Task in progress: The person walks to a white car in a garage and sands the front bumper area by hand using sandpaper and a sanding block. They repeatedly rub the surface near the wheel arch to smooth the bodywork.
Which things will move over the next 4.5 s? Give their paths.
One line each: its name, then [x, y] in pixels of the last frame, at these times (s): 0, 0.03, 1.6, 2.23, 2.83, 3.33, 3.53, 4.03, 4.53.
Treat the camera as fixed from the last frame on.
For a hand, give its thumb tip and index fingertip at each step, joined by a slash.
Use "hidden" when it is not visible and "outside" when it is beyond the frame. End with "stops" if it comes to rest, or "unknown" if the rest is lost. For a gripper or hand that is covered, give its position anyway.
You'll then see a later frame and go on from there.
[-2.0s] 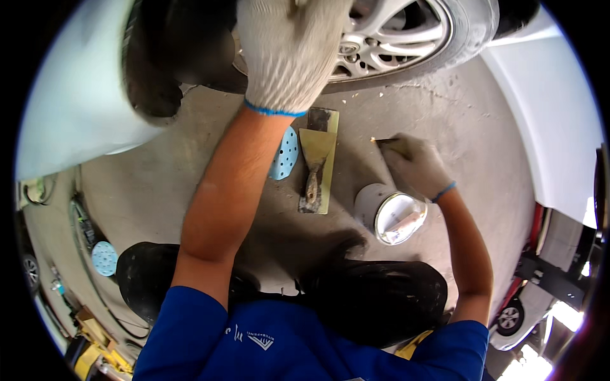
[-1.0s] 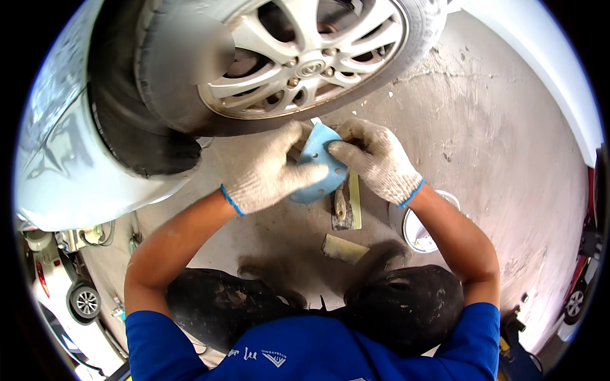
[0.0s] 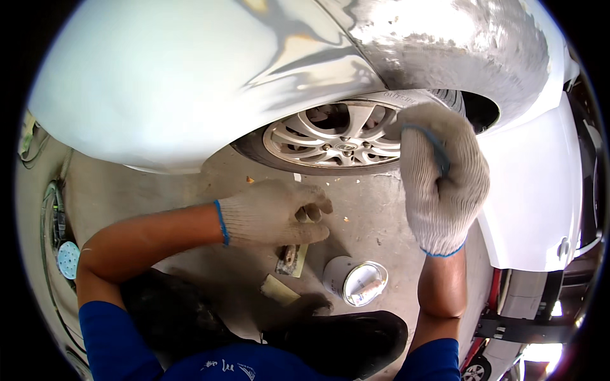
folded blue perforated sandpaper disc: [435, 148] [434, 145] [322, 234] [330, 208] [416, 116] [408, 126] [408, 121] [404, 93] [430, 162]
left hand: [319, 234]/[318, 214] [318, 233]/[319, 212] [319, 216]/[316, 204] [321, 197]/[312, 192] [318, 212]/[315, 197] [321, 213]/[319, 200] [322, 214]/[319, 202] [325, 216]/[318, 207] [319, 225]/[315, 216]
right hand: [411, 134]/[406, 117] [414, 126]/[410, 110] [329, 201]/[326, 191] [333, 180]/[337, 164] [408, 99]/[416, 84] [396, 98]/[405, 87] [393, 98]/[400, 87] [353, 60]/[359, 41] [421, 128]/[424, 126]

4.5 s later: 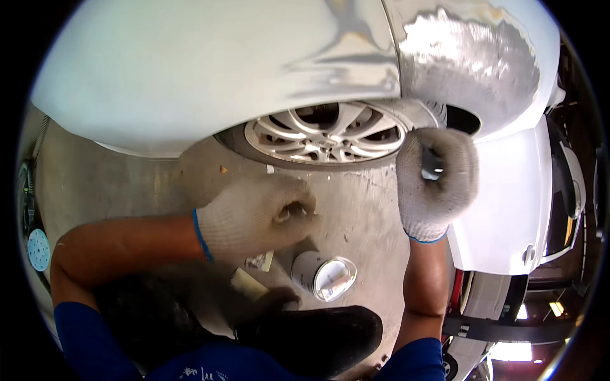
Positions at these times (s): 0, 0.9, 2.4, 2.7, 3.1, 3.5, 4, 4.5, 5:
folded blue perforated sandpaper disc: [431, 164] [431, 114] [436, 114] [400, 139] [357, 186] [345, 210] [344, 231] [350, 214] [366, 116]
left hand: [306, 217]/[301, 208] [307, 214]/[297, 209] [308, 219]/[296, 212] [304, 224]/[304, 212] [268, 97]/[336, 53] [328, 213]/[326, 184] [337, 231]/[318, 221] [342, 217]/[318, 221] [273, 231]/[276, 212]
right hand: [414, 133]/[419, 131] [398, 76]/[399, 67] [402, 75]/[399, 58] [403, 139]/[405, 138] [350, 179]/[354, 174] [352, 195]/[359, 189] [352, 218]/[346, 202] [361, 217]/[343, 179] [373, 120]/[356, 113]

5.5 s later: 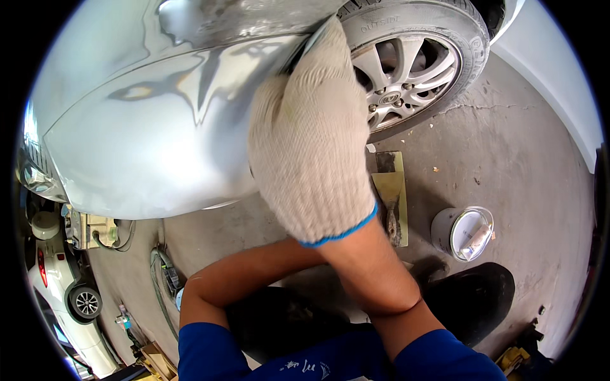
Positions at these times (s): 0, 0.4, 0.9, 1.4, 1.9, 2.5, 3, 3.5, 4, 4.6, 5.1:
folded blue perforated sandpaper disc: [315, 40] [322, 25] [341, 44] [359, 65] [327, 104] [310, 63] [314, 59] [317, 23] [321, 43] [306, 61] [404, 30]
left hand: [367, 243]/[370, 228] [369, 257]/[371, 244] [376, 252]/[377, 242] [365, 253]/[362, 246] [375, 247]/[373, 237] [364, 260]/[364, 248] [363, 261]/[363, 248] [359, 262]/[360, 249] [361, 263]/[361, 251] [361, 263]/[362, 251] [356, 237]/[361, 224]
right hand: [275, 117]/[270, 106] [279, 132]/[275, 115] [325, 62]/[317, 34] [361, 67]/[355, 37] [323, 78]/[339, 42] [263, 103]/[340, 36] [267, 100]/[335, 30] [272, 95]/[340, 19] [268, 107]/[329, 33] [262, 118]/[319, 42] [365, 28]/outside

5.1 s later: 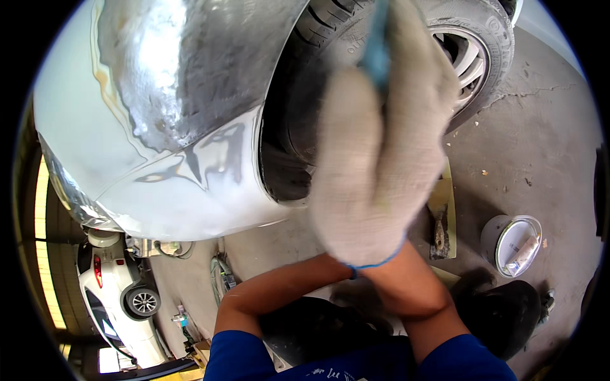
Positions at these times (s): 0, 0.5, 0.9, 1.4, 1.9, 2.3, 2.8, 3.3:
folded blue perforated sandpaper disc: [377, 52] [426, 91] [432, 96] [433, 114] [381, 180] [369, 192] [378, 203] [378, 181]
left hand: [398, 253]/[404, 240] [326, 55]/outside [255, 109]/[132, 37] [290, 195]/[258, 173] [374, 208]/[373, 202] [372, 213]/[371, 202] [381, 216]/[374, 216] [381, 203]/[375, 190]
right hand: [328, 68]/[373, 3] [425, 89]/[434, 60] [426, 95]/[432, 73] [443, 112]/[449, 78] [394, 155]/[395, 145] [383, 157]/[385, 151] [389, 164]/[391, 147] [386, 151]/[381, 133]

